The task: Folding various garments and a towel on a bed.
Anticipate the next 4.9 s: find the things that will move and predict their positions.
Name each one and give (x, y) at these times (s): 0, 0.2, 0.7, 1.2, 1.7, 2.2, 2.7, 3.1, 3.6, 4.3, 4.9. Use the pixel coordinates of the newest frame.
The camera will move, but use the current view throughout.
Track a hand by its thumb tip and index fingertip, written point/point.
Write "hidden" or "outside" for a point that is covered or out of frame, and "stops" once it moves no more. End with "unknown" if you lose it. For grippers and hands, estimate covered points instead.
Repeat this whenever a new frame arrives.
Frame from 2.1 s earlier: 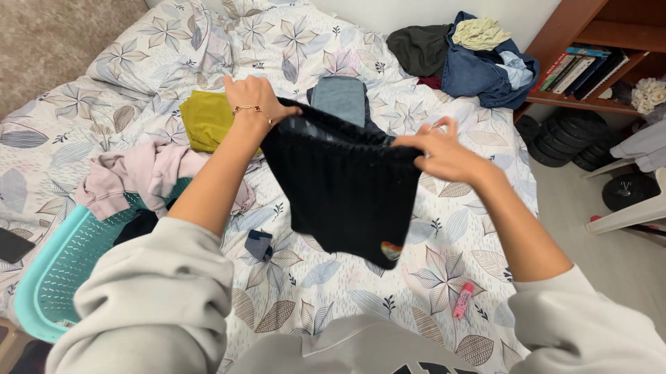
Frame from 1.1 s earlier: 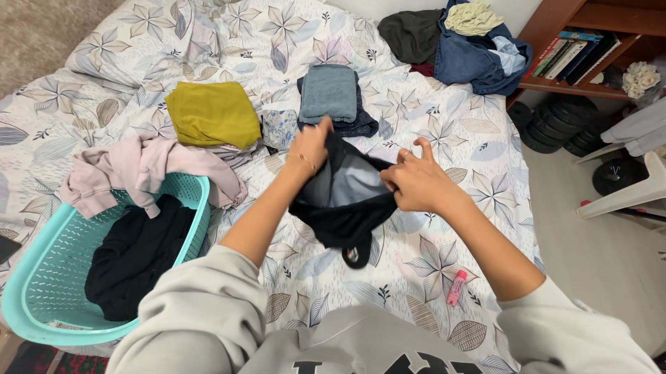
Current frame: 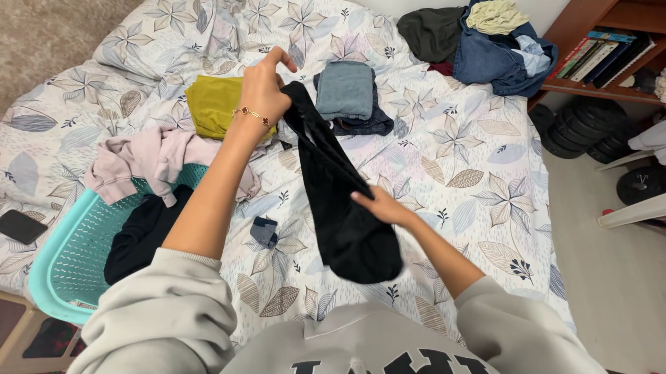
black sports shorts: (343, 203) (349, 179) (358, 164) (381, 175) (398, 183) (412, 180) (482, 148) (392, 221) (400, 227) (393, 240) (390, 206)
left hand: (278, 91)/(289, 70) (272, 94)/(283, 73) (278, 94)/(280, 84) (336, 116)/(332, 108) (339, 119)/(347, 125) (352, 120)/(353, 103) (417, 56)/(416, 42) (322, 160)/(320, 154) (355, 256)/(351, 232) (325, 290)/(305, 269) (303, 227)/(307, 229)
right hand: (351, 198)/(359, 206) (379, 169)/(372, 179) (468, 149)/(455, 140) (463, 163)/(469, 166) (487, 157)/(480, 157) (522, 156)/(518, 157) (630, 159)/(609, 148) (347, 286)/(347, 273) (403, 266)/(419, 248) (476, 320)/(497, 314) (520, 249)/(519, 252)

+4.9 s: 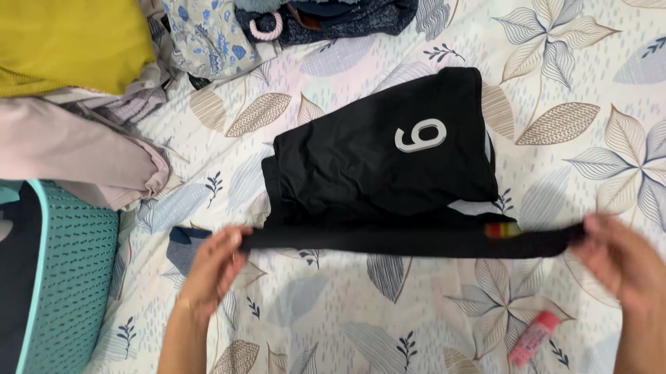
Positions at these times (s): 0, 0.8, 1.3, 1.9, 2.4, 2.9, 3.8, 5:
black sports shorts: (385, 171) (378, 135) (389, 148) (338, 140) (339, 144) (329, 141) (331, 166) outside
left hand: (240, 235)/(249, 233) (313, 156)/(295, 126) (282, 160)/(245, 150) (267, 155)/(275, 151) (286, 157)/(284, 153) (285, 156)/(284, 152) (253, 146)/(267, 149) (285, 6)/outside
right hand: (593, 225)/(591, 229) (381, 131)/(393, 97) (476, 135)/(504, 138) (307, 146)/(324, 108) (285, 146)/(289, 120) (292, 135)/(304, 100) (365, 152)/(361, 157) outside

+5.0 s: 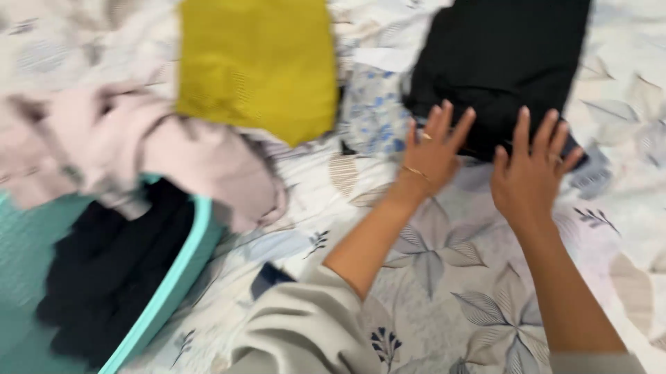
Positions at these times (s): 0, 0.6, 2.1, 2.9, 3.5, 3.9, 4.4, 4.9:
black sports shorts: (499, 68) (471, 84) stops
black jogger sweatpants: (117, 270) (117, 270) outside outside outside outside outside (379, 298)
left hand: (457, 162)/(471, 112) (223, 250)/(209, 217) outside/(121, 334) outside outside outside outside (310, 337)/(294, 300)
right hand: (495, 152)/(521, 114) (215, 256)/(195, 217) unknown

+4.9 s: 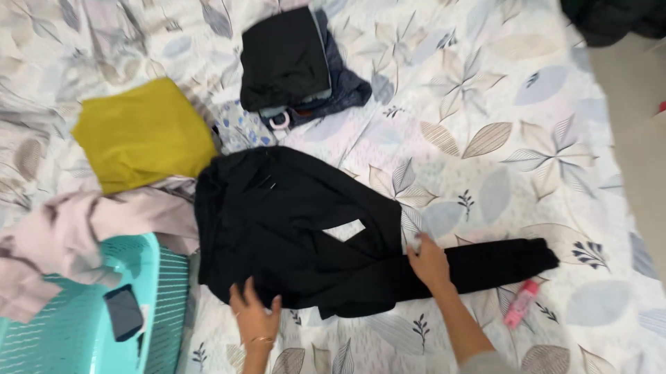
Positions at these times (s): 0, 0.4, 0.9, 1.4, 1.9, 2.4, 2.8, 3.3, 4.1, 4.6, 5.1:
black jogger sweatpants: (307, 239) (316, 219) (353, 199) (347, 216) (362, 209) (351, 221) (347, 228) (342, 241) (357, 242) (368, 232) (357, 226)
left hand: (278, 298)/(248, 280) (343, 226)/(335, 202) (335, 224)/(344, 212) (386, 188)/(373, 170) (391, 169)/(378, 149) (331, 205)/(310, 190) (277, 280)/(239, 293) (241, 312)/(238, 309) (314, 239)/(312, 237) (384, 266)/(360, 243) (290, 260)/(266, 250)
right hand: (404, 248)/(418, 234) (393, 261)/(404, 264) (511, 166)/(519, 154) (543, 168)/(566, 172) (595, 192)/(604, 169) (537, 184)/(560, 162) (562, 274)/(575, 255) (658, 252)/(656, 254) (598, 248)/(626, 249) (447, 252)/(457, 226) (528, 223)/(550, 200)

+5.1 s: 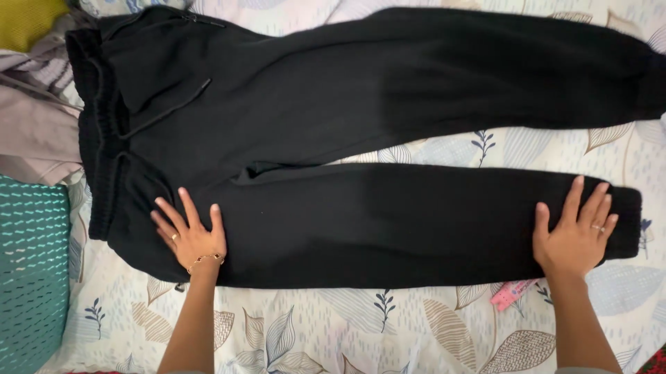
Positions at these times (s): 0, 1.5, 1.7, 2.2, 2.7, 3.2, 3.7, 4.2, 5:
black jogger sweatpants: (312, 177) (328, 170) (342, 180) (350, 223) (353, 244) (360, 240) (374, 246) stops
left hand: (218, 208)/(183, 190) (185, 77)/(167, 47) (160, 100)/(155, 79) (118, 199)/(129, 161) (134, 277)/(152, 230) (165, 292)/(171, 245) (379, 258)/(362, 220) (327, 251)/(311, 216) (259, 243)/(234, 213)
right hand: (539, 206)/(578, 179) (567, 113)/(574, 87) (609, 121)/(615, 112) outside (632, 302)/(644, 300) (641, 320)/(644, 312) (392, 261)/(410, 224) (449, 259)/(473, 223) (611, 270)/outside

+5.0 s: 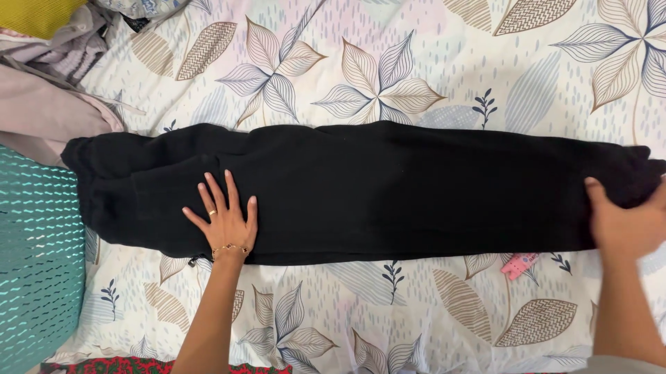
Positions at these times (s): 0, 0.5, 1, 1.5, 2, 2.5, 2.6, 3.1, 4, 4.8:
black jogger sweatpants: (364, 192) (361, 190) (356, 191) (368, 198) (312, 208) (263, 209) (245, 211) (204, 211) (226, 198) (218, 191)
left hand: (254, 199)/(226, 172) (475, 223)/(465, 181) (588, 212)/(577, 174) (569, 194)/(546, 187) (413, 198)/(414, 198) (249, 210)/(256, 198) (214, 211)/(221, 196) (93, 219)/(99, 211) (196, 202)/(176, 168) (360, 152)/(338, 169)
right hand: (593, 182)/(664, 181) (634, 207)/(650, 218) (627, 193)/(631, 193) (523, 205)/(576, 182) (394, 235)/(419, 200) (253, 250)/(250, 211) (222, 252)/(215, 213) (114, 268)/(88, 226) (271, 192)/(282, 158) (321, 223)/(354, 195)

